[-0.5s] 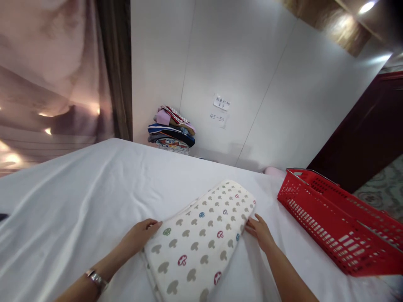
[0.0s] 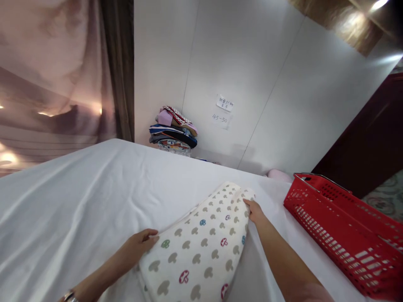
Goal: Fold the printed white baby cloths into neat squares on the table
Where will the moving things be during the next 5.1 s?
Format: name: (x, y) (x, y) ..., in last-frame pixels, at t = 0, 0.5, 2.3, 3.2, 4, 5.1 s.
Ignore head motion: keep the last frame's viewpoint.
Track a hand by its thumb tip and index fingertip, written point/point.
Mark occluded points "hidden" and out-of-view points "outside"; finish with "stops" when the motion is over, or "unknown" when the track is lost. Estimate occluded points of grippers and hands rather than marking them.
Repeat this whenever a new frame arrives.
white mushroom-print baby cloth: (207, 235) (202, 214) (235, 235) (235, 166) (204, 200) (201, 214)
left hand: (161, 236)/(161, 236) (175, 245)/(175, 240) (195, 199)/(200, 200) (175, 131)/(156, 123) (149, 200)/(138, 190) (178, 233)/(180, 230)
right hand: (242, 199)/(242, 196) (223, 179)/(229, 175) unknown

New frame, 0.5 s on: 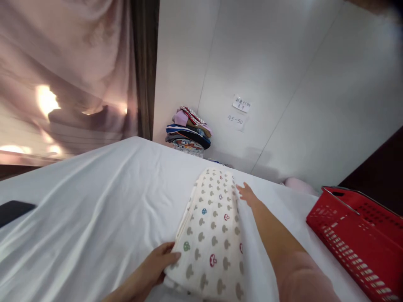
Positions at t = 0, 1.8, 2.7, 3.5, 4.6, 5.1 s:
white mushroom-print baby cloth: (213, 220) (249, 250) (253, 172) (216, 206) (212, 221) (211, 221)
left hand: (184, 252)/(184, 245) (207, 203)/(212, 205) (190, 132)/(173, 122) (162, 199)/(152, 188) (188, 238)/(190, 235) (189, 235)/(189, 239)

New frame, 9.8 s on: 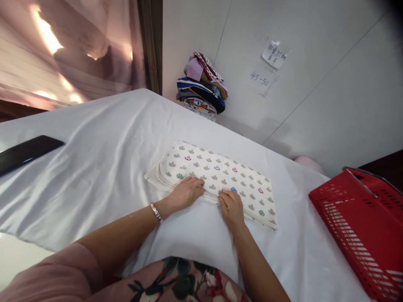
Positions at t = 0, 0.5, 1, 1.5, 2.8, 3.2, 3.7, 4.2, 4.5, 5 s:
white mushroom-print baby cloth: (219, 179) (218, 179) (218, 179) (218, 180) (224, 188) stops
left hand: (202, 191)/(203, 194) (203, 191)/(204, 194) (203, 190)/(205, 193) (201, 192)/(206, 193) (175, 183)/(180, 186) (158, 180)/(169, 176) (156, 182)/(165, 181) (162, 180)/(167, 180) (159, 181)/(168, 181) (159, 177)/(164, 181)

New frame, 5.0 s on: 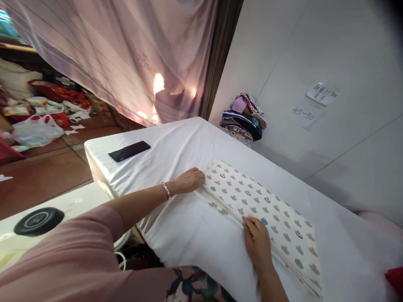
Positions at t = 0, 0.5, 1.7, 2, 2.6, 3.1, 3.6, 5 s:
white mushroom-print baby cloth: (255, 212) (255, 211) (256, 212) (259, 204) (263, 199) (262, 197) (259, 193) (258, 194)
left hand: (201, 183)/(204, 188) (198, 186)/(202, 189) (198, 187)/(201, 189) (207, 189)/(216, 190) (236, 220)/(243, 206) stops
right hand: (247, 226)/(243, 218) (248, 226)/(243, 217) (247, 226)/(242, 217) (248, 223)/(241, 215) (279, 251)/(272, 239) (325, 280)/(321, 291) (324, 290)/(323, 285) (322, 284)/(317, 279)

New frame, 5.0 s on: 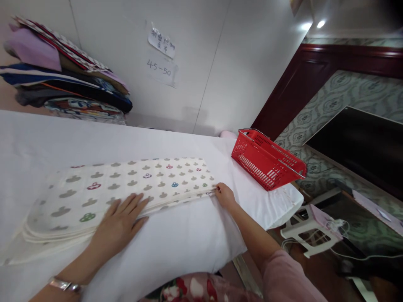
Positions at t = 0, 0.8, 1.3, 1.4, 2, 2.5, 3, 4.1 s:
left hand: (146, 218)/(149, 200) (144, 219)/(149, 203) (144, 221)/(149, 205) (143, 221)/(149, 205) (143, 220)/(149, 206) (142, 222)/(149, 207) (141, 225)/(148, 211) (110, 182)/(97, 173)
right hand: (218, 190)/(215, 191) (219, 191)/(216, 191) (187, 193)/(191, 180) (189, 192)/(193, 180) (196, 183)/(198, 175) (187, 167)/(191, 160) (190, 170)/(193, 163) (131, 176)/(137, 162)

